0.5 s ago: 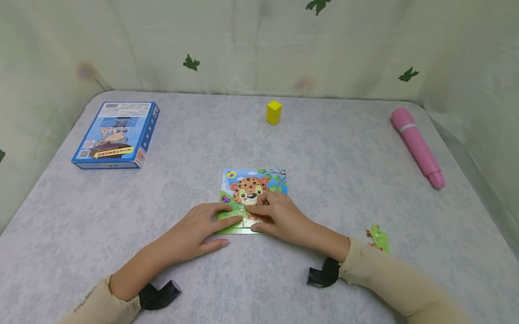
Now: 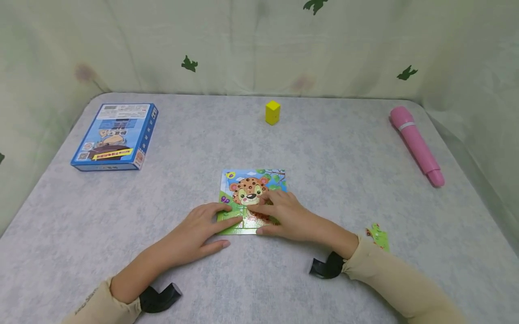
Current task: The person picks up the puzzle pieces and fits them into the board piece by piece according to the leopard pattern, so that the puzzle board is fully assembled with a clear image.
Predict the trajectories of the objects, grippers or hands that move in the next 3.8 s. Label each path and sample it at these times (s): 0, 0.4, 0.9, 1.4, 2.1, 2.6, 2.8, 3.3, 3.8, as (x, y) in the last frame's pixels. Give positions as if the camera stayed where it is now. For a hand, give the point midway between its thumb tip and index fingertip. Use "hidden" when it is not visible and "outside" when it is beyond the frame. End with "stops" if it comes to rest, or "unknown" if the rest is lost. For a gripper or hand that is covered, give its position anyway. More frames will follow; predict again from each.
green puzzle piece: (378, 238) (378, 238) (378, 238) (378, 238) (378, 237) (377, 240) (376, 239) (356, 230) (289, 220)
right hand: (245, 218) (292, 212) (360, 224) (363, 231) (366, 235) (362, 240) (361, 241) (343, 232) (277, 221)

